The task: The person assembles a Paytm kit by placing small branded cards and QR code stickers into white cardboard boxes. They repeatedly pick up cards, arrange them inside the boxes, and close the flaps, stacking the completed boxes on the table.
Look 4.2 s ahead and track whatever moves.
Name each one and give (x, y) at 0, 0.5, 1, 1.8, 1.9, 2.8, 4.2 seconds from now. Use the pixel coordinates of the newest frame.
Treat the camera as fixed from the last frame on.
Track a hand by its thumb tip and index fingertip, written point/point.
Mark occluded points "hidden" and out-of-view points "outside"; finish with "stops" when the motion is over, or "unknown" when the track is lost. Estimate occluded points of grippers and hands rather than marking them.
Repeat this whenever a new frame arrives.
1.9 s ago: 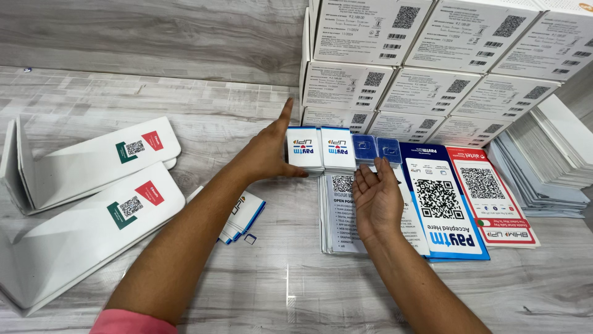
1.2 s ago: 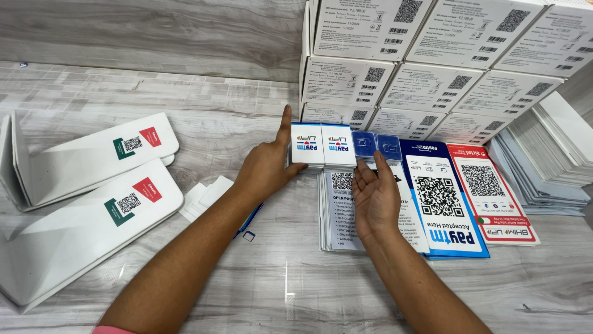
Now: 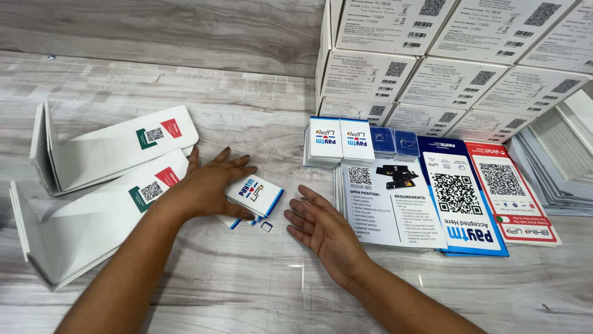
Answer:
bunch of Paytm UPI cards: (254, 194) (265, 190) (275, 182) (311, 198) (314, 199) (300, 205) (360, 135)
left hand: (250, 223)/(253, 171) (267, 215)/(259, 165) (272, 189)/(269, 170) (296, 195)/(291, 156) (299, 198)/(296, 157) (301, 255)/(301, 156) (349, 166)/(362, 126)
right hand: (309, 201)/(301, 186) (308, 202)/(306, 185) (307, 205)/(309, 178) (320, 209)/(304, 187) (325, 205)/(302, 187) (315, 194)/(288, 196) (411, 167)/(392, 153)

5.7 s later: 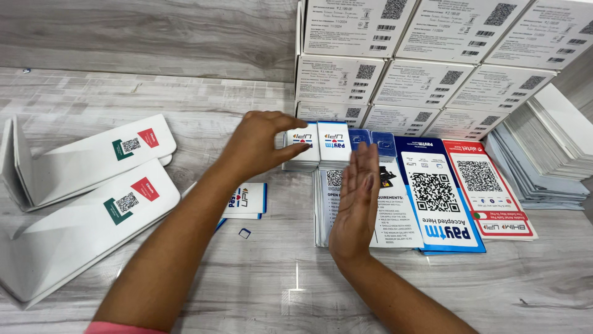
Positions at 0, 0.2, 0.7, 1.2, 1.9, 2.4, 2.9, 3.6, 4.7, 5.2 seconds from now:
bunch of Paytm UPI cards: (241, 200) (241, 200) (238, 202) (210, 214) (208, 216) (254, 199) (276, 201) (296, 196) (294, 143) (298, 142)
left hand: (305, 152)/(301, 130) (246, 197)/(243, 166) (237, 230)/(240, 184) (194, 243)/(213, 198) (196, 250)/(202, 208) (242, 204)/(248, 195) (272, 204)/(259, 149) (289, 240)/(279, 162) (290, 175)/(299, 134) (292, 169)/(291, 140)
right hand: (370, 178)/(370, 147) (296, 202)/(294, 168) (262, 231)/(264, 195) (248, 277)/(240, 251) (254, 260)/(259, 228) (256, 243)/(277, 189) (301, 200)/(293, 180) (310, 185)/(293, 182) (364, 165)/(367, 147) (360, 168)/(362, 153)

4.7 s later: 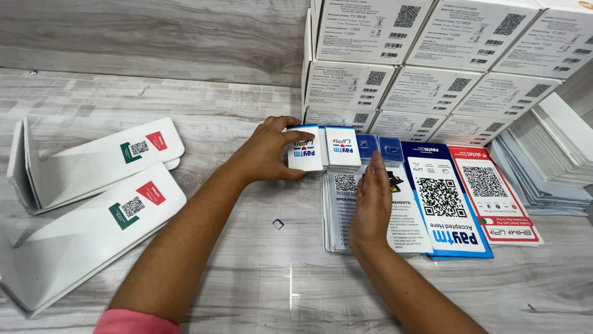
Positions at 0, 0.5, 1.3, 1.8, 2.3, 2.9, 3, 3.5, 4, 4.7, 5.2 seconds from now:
white L-shaped QR stand: (102, 161) (102, 161) (102, 161) (102, 161) (102, 161) (106, 163) (113, 159) (200, 196) (283, 214) (292, 201) (309, 203)
white L-shaped QR stand: hidden hidden hidden hidden hidden hidden hidden (148, 193) (148, 193) (169, 181) (249, 220)
left hand: (299, 179)/(309, 140) (302, 174)/(300, 145) (311, 172)/(305, 146) (311, 170)/(306, 145) (305, 180)/(300, 146) (56, 179)/(32, 153) (52, 173)/(51, 153) (151, 139)/(148, 140) (230, 158)/(222, 137) (109, 130)/(105, 122) (227, 147)/(227, 137)
right hand: (373, 171)/(376, 154) (369, 174)/(370, 159) (369, 174)/(371, 161) (368, 173)/(370, 161) (301, 223)/(331, 173) (257, 279)/(256, 225) (257, 278)/(255, 225) (270, 252)/(280, 198) (307, 205)/(295, 197) (326, 194)/(314, 188) (316, 196)/(301, 192)

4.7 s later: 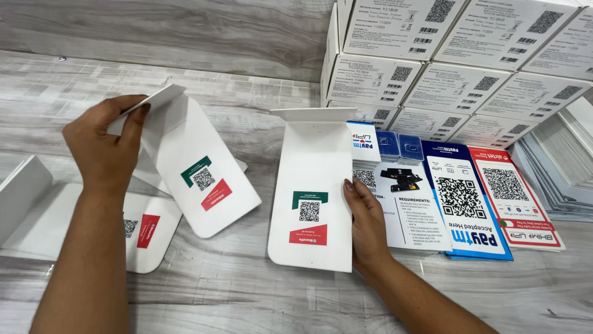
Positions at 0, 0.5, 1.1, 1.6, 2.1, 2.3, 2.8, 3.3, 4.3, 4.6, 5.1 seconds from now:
white L-shaped QR stand: (312, 192) (329, 195) hidden hidden hidden hidden hidden hidden hidden hidden hidden
white L-shaped QR stand: (195, 165) (274, 205) (289, 225) (296, 198) (265, 134) (275, 120) (290, 121) (289, 118) (293, 100) stops
white L-shaped QR stand: (148, 172) (148, 172) (148, 172) (148, 172) (148, 172) (148, 172) (148, 172) (148, 172) (148, 172) (175, 159) (178, 161)
left hand: (140, 113)/(137, 105) (254, 134)/(256, 124) (267, 142)/(264, 135) (268, 139)/(231, 96) (242, 132)/(230, 108) (258, 109)/(249, 89) (270, 119)/(266, 112) (296, 142)/(280, 110) (261, 137)/(256, 104) (129, 135)/(104, 115) (120, 126)/(118, 121)
right hand: (347, 187)/(333, 181) (337, 188)/(321, 184) (319, 205)/(312, 180) (324, 200)/(330, 170) (322, 204)/(334, 164) (316, 206)/(330, 168) (311, 209)/(325, 172) (301, 216)/(316, 177) (285, 243)/(293, 195) (284, 246)/(286, 202) (284, 247)/(282, 204)

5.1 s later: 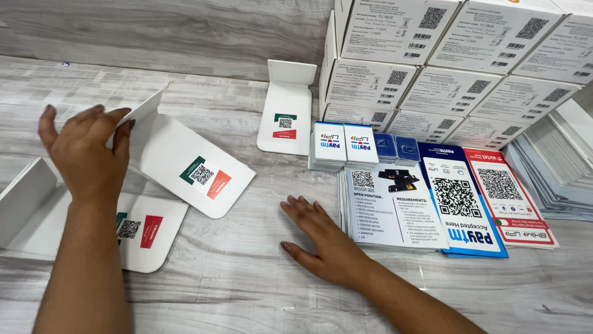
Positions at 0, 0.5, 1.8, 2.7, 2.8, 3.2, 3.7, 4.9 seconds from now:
white L-shaped QR stand: (183, 161) (282, 213) (302, 193) (335, 260) (336, 263) hidden hidden hidden
white L-shaped QR stand: hidden (155, 156) (206, 183) (286, 211) (288, 210) (327, 172) (336, 164) (273, 114)
left hand: (123, 129)/(122, 124) (251, 147)/(254, 132) (146, 94)/(139, 91) (260, 138)/(254, 129) (263, 137)/(257, 129) (298, 165)/(274, 128) (323, 241)/(328, 170) (250, 132)/(242, 114)
right hand: (284, 247)/(282, 205) (309, 214)/(297, 206) (323, 199)/(311, 197) (319, 201)/(309, 184) (309, 208)/(305, 184) (351, 188)/(356, 162) (361, 183)/(361, 160) (287, 249)/(284, 219)

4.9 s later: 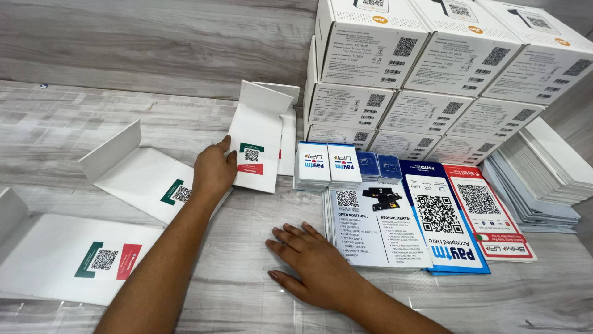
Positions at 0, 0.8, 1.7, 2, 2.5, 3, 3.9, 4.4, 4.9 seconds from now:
white L-shaped QR stand: (255, 142) (268, 140) (272, 136) stops
white L-shaped QR stand: (148, 181) (148, 181) (148, 181) (148, 181) (176, 187) (265, 238) (289, 218) (296, 217) (310, 215)
white L-shaped QR stand: hidden hidden hidden hidden hidden (140, 181) (171, 204) (213, 249) (265, 240)
left hand: (234, 154)/(226, 136) (262, 191)/(254, 156) (270, 177)/(259, 154) (152, 142)/(128, 129) (114, 148)/(116, 144) (238, 155)/(239, 145) (126, 136)/(120, 137) (207, 142)/(210, 144) (241, 149)/(240, 147)
right hand: (274, 274)/(270, 243) (272, 274)/(270, 243) (272, 275)/(269, 244) (273, 275)/(269, 244) (274, 272)/(271, 236) (297, 231)/(282, 226) (311, 219)/(299, 210) (307, 221)/(305, 199) (303, 227)/(312, 195)

